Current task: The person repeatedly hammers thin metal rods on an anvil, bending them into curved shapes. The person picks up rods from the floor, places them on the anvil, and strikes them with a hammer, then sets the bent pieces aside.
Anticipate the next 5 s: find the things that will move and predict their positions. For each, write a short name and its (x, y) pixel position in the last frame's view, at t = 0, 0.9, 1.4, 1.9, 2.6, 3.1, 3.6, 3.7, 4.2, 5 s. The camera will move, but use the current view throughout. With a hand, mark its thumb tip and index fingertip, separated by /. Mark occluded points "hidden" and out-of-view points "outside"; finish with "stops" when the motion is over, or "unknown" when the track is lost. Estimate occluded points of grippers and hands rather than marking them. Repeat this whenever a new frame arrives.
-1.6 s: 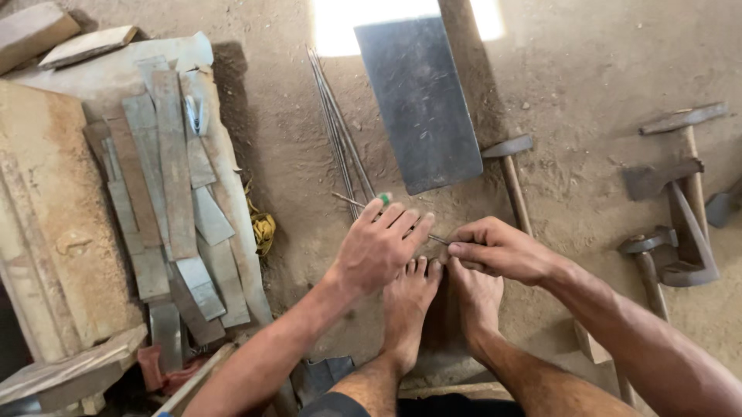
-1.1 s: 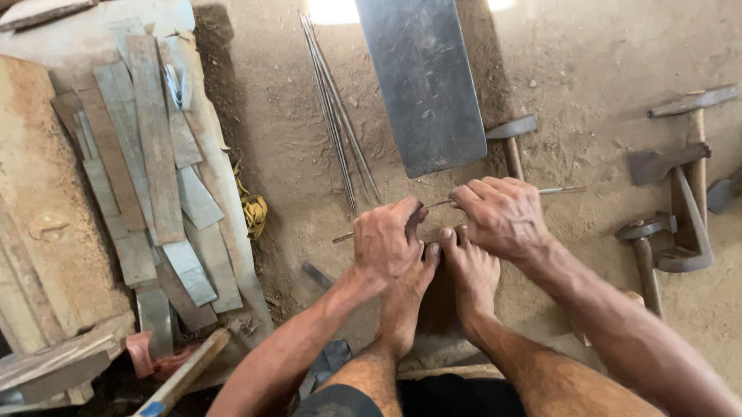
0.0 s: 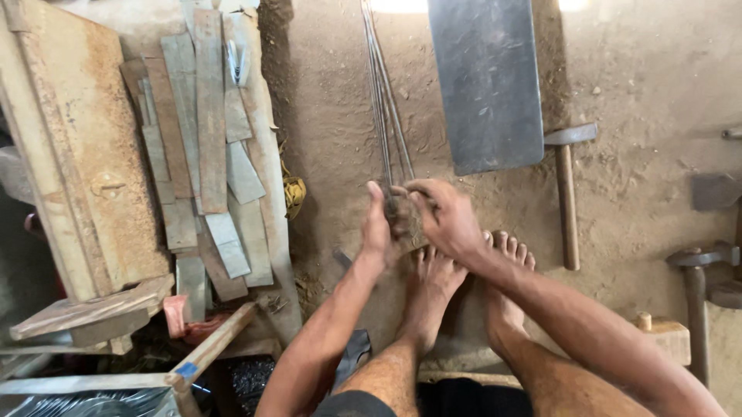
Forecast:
wooden-handled cross-peen hammer: (566, 185) (566, 185) (566, 185) (566, 185) (566, 185) (566, 185) (570, 165) (567, 170) outside (600, 177)
short steel chisel: (343, 257) (343, 257) (343, 257) (343, 257) (414, 131) outside outside outside outside outside
pair of thin metal rods: (392, 203) (348, 129) (365, 146) stops
pair of thin metal rods: hidden (390, 92) (487, 120) (514, 42) (511, 9) (513, 34) (514, 48) stops
left hand: (383, 190)/(401, 200) (380, 121)/(374, 116) (463, 51)/(478, 30) outside (355, 270)/(369, 255) outside outside outside (530, 7)/outside outside
right hand: (407, 192)/(411, 185) (402, 170)/(417, 163) (486, 178)/(480, 171) (510, 161)/(512, 123) (502, 159)/(503, 121) (506, 159)/(506, 122) (549, 174)/(576, 141) (556, 182)/(581, 162) (633, 53)/(620, 61) (603, 177)/(621, 170)

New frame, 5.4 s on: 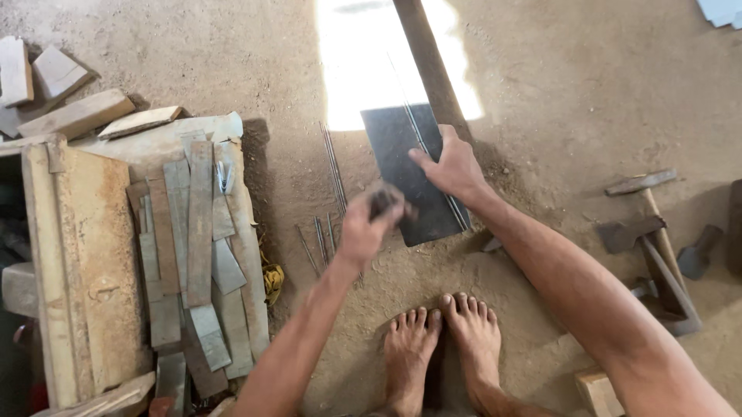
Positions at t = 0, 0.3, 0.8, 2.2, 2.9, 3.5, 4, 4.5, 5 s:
short steel chisel: (384, 203) (383, 274) hidden (377, 286) (377, 286) (377, 286) (377, 286) (383, 278) (414, 105)
pair of thin metal rods: (422, 145) (458, 116) (422, 237) (299, 251) hidden hidden hidden hidden hidden
pair of thin metal rods: hidden hidden hidden (336, 190) (388, 211) (424, 148) (428, 137) (422, 145) (425, 154)
left hand: (399, 209)/(400, 210) (386, 285)/(384, 266) (406, 232)/(393, 244) (317, 252)/(298, 245) (375, 166)/(384, 153) (420, 118)/(422, 124) (396, 219)/(379, 231) (390, 281)/(374, 274) (422, 114)/(430, 106)
right hand: (416, 150)/(438, 128) (474, 146)/(468, 153) (453, 234)/(447, 226) (347, 247)/(365, 247) (418, 244)/(413, 239) (450, 234)/(443, 200) (445, 240)/(441, 210) stops

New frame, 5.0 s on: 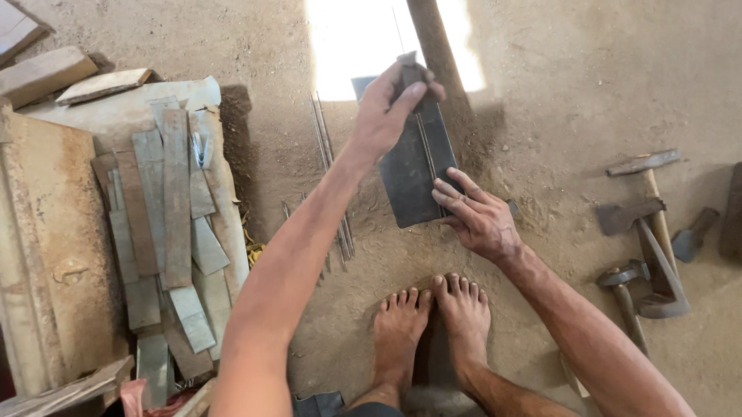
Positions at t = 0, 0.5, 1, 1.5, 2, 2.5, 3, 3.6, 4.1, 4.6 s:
wooden-handled cross-peen hammer: (515, 247) (511, 240) (565, 117) (706, 77) (532, 288) (514, 291) stops
short steel chisel: (412, 74) (417, 85) (423, 96) (426, 97) (401, 79) (356, 228) (343, 254) (329, 281) stops
pair of thin metal rods: (422, 130) (424, 144) (424, 144) (424, 144) (424, 144) (460, 106) (399, 277) (381, 282) (337, 254) (300, 229)
left hand: (420, 85)/(429, 76) (432, 100)/(432, 89) (435, 107)/(438, 90) (439, 106)/(440, 88) (426, 86)/(426, 74) (373, 230)/(371, 226) (390, 253)/(393, 239) (398, 278)/(395, 268) (377, 245)/(378, 243) (296, 216)/(319, 221)
right hand: (443, 220)/(436, 194) (499, 241)/(523, 213) (555, 162)/(538, 170) (499, 97)/(511, 107) (523, 246)/(540, 227) (462, 125)/(461, 129) (418, 260)/(416, 261) (421, 276)/(407, 251) (434, 208)/(428, 198) (352, 223)/(360, 222)

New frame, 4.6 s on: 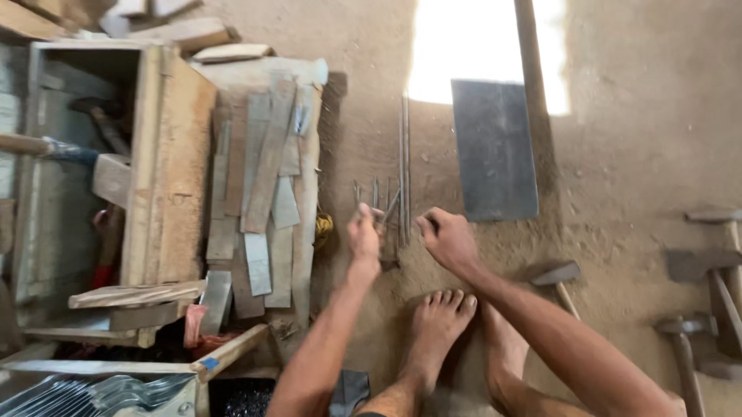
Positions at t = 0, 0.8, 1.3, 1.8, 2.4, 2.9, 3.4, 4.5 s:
wooden-handled cross-peen hammer: (565, 298) (565, 298) (565, 298) (565, 298) (565, 298) (565, 298) (565, 298) (642, 110)
short steel chisel: (390, 264) (390, 264) (390, 264) (390, 264) (390, 264) (397, 266) (512, 88) (519, 105)
pair of thin metal rods: hidden (402, 162) (442, 190) (527, 91) (510, 111) (511, 117) (510, 137) (526, 135)
left hand: (362, 203)/(381, 212) (393, 227)/(391, 220) (433, 154)/(440, 147) (525, 119)/(529, 119) (455, 174)/(442, 177) (394, 273)/(388, 259) (510, 101)/(519, 90) (524, 118)/(530, 101)
right hand: (417, 218)/(422, 220) (413, 232)/(425, 228) (455, 254)/(448, 253) (514, 216)/(524, 184) (495, 226)/(495, 195) (498, 225)/(497, 194) (498, 228)/(499, 197) (596, 144)/(592, 153)

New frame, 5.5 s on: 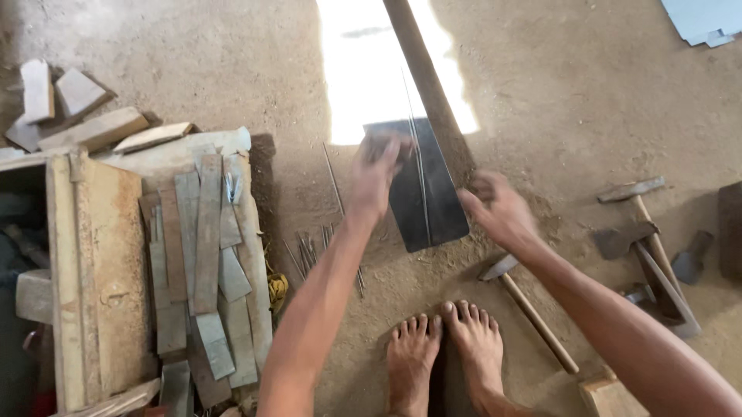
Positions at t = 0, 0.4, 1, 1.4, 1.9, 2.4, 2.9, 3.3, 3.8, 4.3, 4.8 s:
short steel chisel: (383, 147) (364, 309) (362, 331) (362, 345) stops
pair of thin metal rods: (419, 162) (466, 154) (428, 271) (403, 279) (409, 310) (401, 297) (297, 271) hidden hidden hidden hidden
single thin metal rod: (339, 199) (339, 199) (339, 199) (339, 199) (339, 199) (339, 199) (339, 199) (343, 206) (347, 208) (353, 211) (422, 175)
left hand: (395, 146)/(400, 143) (372, 293)/(365, 272) (424, 284)/(412, 283) (410, 280)/(405, 290) (408, 313)/(406, 306) (402, 294)/(403, 297) (320, 272)/(308, 270) (339, 246)/(334, 239) (349, 255)/(346, 247) (358, 190)/(350, 191) (419, 147)/(417, 153)
right hand: (468, 200)/(484, 181) (485, 173)/(477, 174) (451, 280)/(453, 273) (435, 281)/(428, 274) (451, 306)/(437, 296) (432, 306)/(428, 301) (356, 282)/(376, 274) (368, 275)/(384, 271) (389, 282)/(397, 282) (385, 277)/(396, 264) (450, 277)/(439, 246)

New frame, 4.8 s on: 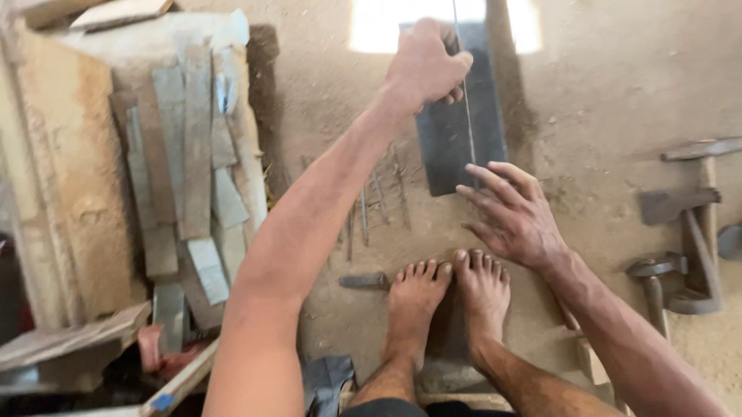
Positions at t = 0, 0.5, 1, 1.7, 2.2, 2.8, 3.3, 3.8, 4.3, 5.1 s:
wooden-handled cross-peen hammer: (565, 310) (565, 310) (565, 310) (565, 310) (549, 234) (603, 149) (545, 237) stops
short steel chisel: (363, 281) (363, 281) (382, 266) (471, 42) (479, 58) (456, 38) (387, 204) (361, 300) stops
single thin metal rod: (466, 98) (458, 87) (466, 70) (468, 91) (466, 101) (466, 101) (470, 69) (405, 228) hidden hidden
bunch of short metal rods: (364, 208) (364, 208) (364, 208) (364, 208) (364, 208) (364, 208) (364, 208) (364, 208) (364, 208) (346, 182)
left hand: (461, 61)/(457, 69) (405, 238)/(395, 228) (388, 264)/(391, 259) (480, 64)/(488, 47) (482, 72)/(492, 64) (470, 55)/(477, 44) (416, 200)/(407, 221) (396, 232)/(389, 226) (358, 216)/(370, 226) (369, 208)/(331, 179)
right hand: (470, 224)/(465, 188) (470, 216)/(464, 161) (461, 210)/(459, 159) (474, 210)/(474, 174) (549, 245)/(557, 238) (592, 184)/(602, 192) (468, 89)/(474, 77) (425, 232)/(424, 226) (431, 219)/(425, 216) (374, 226)/(370, 197)

